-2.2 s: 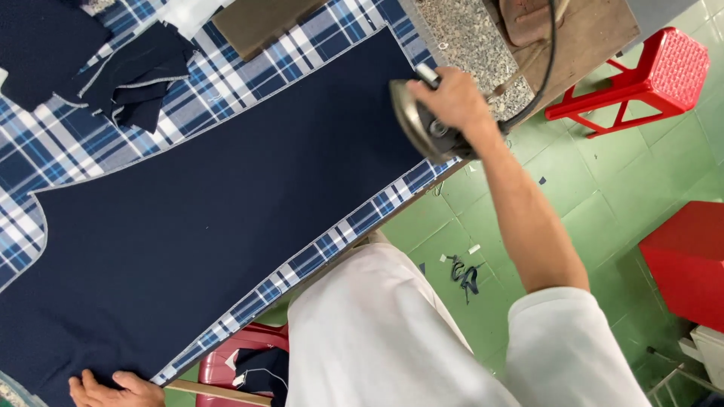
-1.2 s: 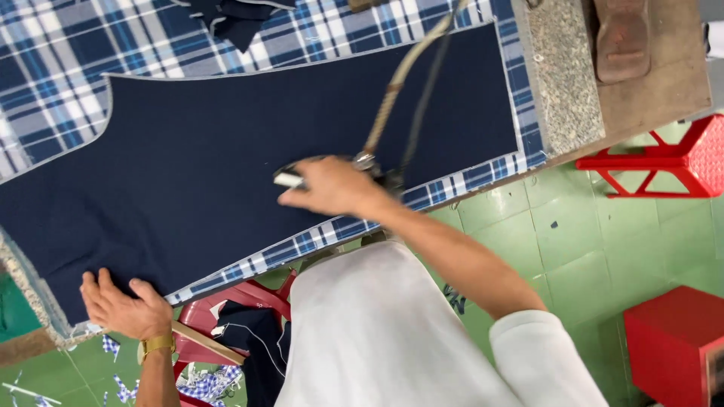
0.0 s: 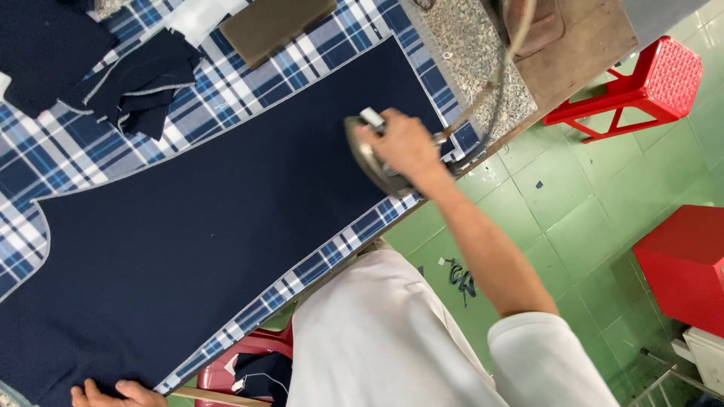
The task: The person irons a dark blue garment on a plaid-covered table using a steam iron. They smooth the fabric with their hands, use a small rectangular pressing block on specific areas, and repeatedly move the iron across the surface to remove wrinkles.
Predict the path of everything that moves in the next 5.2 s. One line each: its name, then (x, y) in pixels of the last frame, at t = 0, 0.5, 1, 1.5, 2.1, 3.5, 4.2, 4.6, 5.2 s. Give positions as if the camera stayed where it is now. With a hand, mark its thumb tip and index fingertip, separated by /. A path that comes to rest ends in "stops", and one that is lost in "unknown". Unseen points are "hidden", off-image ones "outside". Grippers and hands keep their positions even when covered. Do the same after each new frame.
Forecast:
steam iron with black handle: (387, 156) (432, 106) (424, 107) (385, 137) (254, 225) (404, 82) (379, 117) (297, 179) (260, 200)
right hand: (357, 127)/(378, 133) (404, 61)/(433, 82) (393, 72)/(426, 87) (351, 113)/(378, 114) (208, 237)/(231, 225) (376, 32)/(410, 57) (342, 84)/(367, 91) (255, 171)/(284, 160) (204, 191)/(220, 150)

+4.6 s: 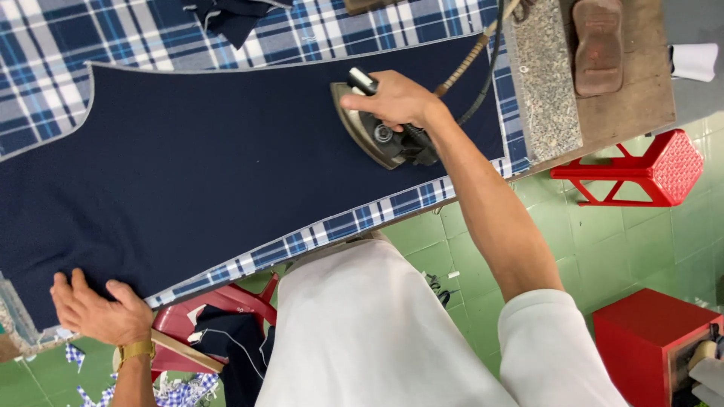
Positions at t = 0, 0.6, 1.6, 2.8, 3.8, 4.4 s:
steam iron with black handle: (380, 124) (336, 133) (472, 84) (428, 104) (295, 158) (465, 109)
right hand: (342, 103)/(376, 101) (296, 102)/(312, 73) (461, 41)/(476, 38) (406, 63)/(422, 75) (237, 154)/(264, 122) (451, 67)/(474, 87)

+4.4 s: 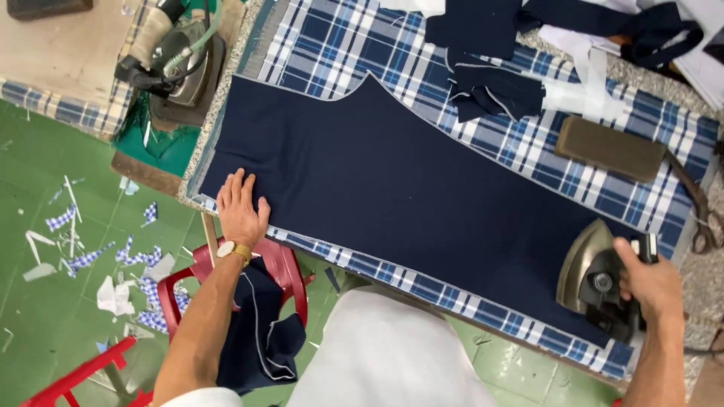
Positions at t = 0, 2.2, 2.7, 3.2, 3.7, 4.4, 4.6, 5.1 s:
steam iron with black handle: (603, 280) (587, 278) (545, 269) (430, 194) (433, 170) (655, 264) (657, 262) (640, 260)
steam iron with cloth-wrapped handle: (167, 54) (158, 15) (159, 49) (176, 66) (192, 80) stops
left hand: (262, 199)/(253, 176) outside (151, 26)/(153, 21) unknown
right hand: (614, 241)/(624, 270) (598, 258)/(594, 273) (553, 235)/(569, 258) (410, 167)/(433, 164) (397, 130)/(408, 140) (673, 217)/(679, 248) (674, 218)/(678, 244) (647, 217)/(662, 239)

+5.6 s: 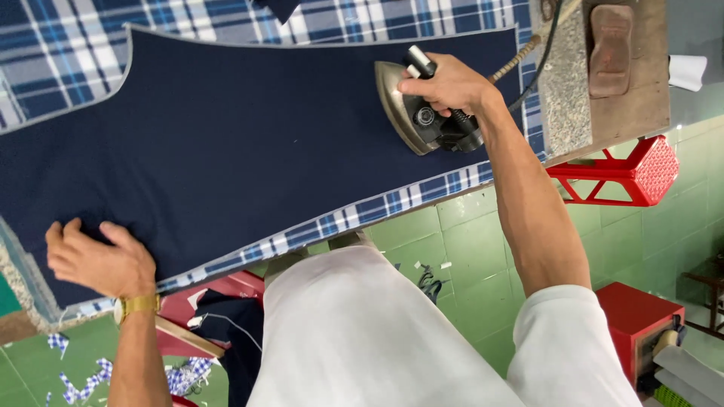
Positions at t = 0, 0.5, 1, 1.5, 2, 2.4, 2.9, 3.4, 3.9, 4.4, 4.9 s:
steam iron with black handle: (425, 109) (358, 136) (394, 109) (381, 119) (341, 145) (244, 135) (263, 127) (450, 106) (504, 106) (337, 165) (161, 70)
left hand: (106, 225)/(81, 224) (88, 228)/(71, 228) (105, 228)/(77, 226) (100, 225)/(77, 225) (99, 228)/(74, 225) (97, 228)/(71, 224) (102, 229)/(74, 225) (107, 224)/(82, 221) (100, 226)/(72, 220) stops
right hand: (400, 87)/(406, 82) (348, 119)/(330, 112) (380, 67)/(370, 70) (361, 88)/(353, 85) (308, 139)/(318, 127) (180, 103)/(214, 105) (202, 113)/(227, 68) (433, 65)/(459, 68) (510, 57)/(525, 89) (294, 168)/(313, 142) (66, 29)/(113, 37)

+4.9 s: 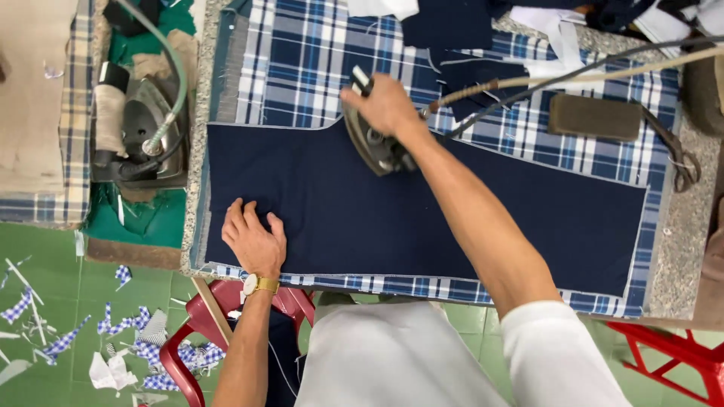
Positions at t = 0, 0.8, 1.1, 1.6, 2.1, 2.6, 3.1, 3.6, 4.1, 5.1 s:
steam iron with black handle: (379, 133) (448, 191) (566, 219) (653, 245) (581, 244) (460, 233) (448, 239) (589, 277) (668, 278) (468, 243)
left hand: (268, 213)/(253, 204) (277, 217)/(263, 207) (277, 213)/(261, 209) (277, 213)/(262, 209) (277, 216)/(265, 208) (277, 220)/(263, 209) (278, 220)/(264, 209) (281, 216)/(267, 208) (276, 217)/(264, 208) (269, 212)/(255, 201)
right hand: (341, 92)/(362, 105) (418, 169)/(439, 149) (560, 183)/(575, 188) (674, 209)/(676, 227) (576, 206)/(588, 221) (430, 205)/(449, 207) (422, 217)/(444, 207) (589, 246)/(605, 256) (685, 241)/(692, 261) (436, 237)/(450, 217)

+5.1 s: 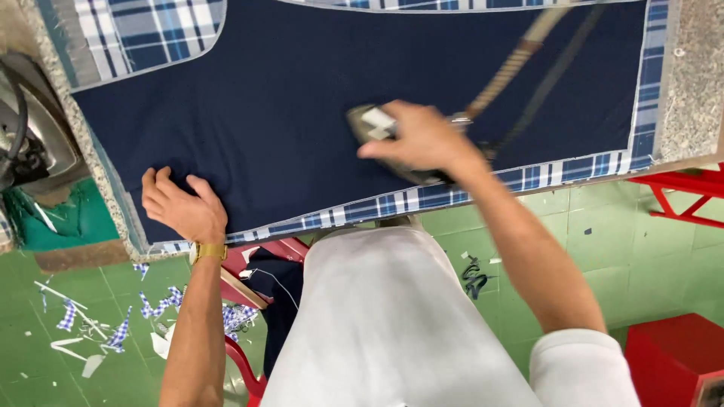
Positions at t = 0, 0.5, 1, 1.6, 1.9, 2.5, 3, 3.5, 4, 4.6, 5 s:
steam iron with black handle: (407, 145) (336, 192) (550, 130) (654, 108) (644, 109) (413, 146) (276, 71) (321, 72) (592, 55) (612, 112) (442, 152)
right hand: (362, 151)/(383, 120) (287, 223)/(307, 192) (534, 94)/(557, 97) (660, 57)/(677, 76) (648, 57)/(670, 81) (372, 138)/(394, 114) (199, 52)/(235, 40) (253, 59)/(293, 25) outside (597, 70)/(608, 86) (378, 161)/(397, 147)

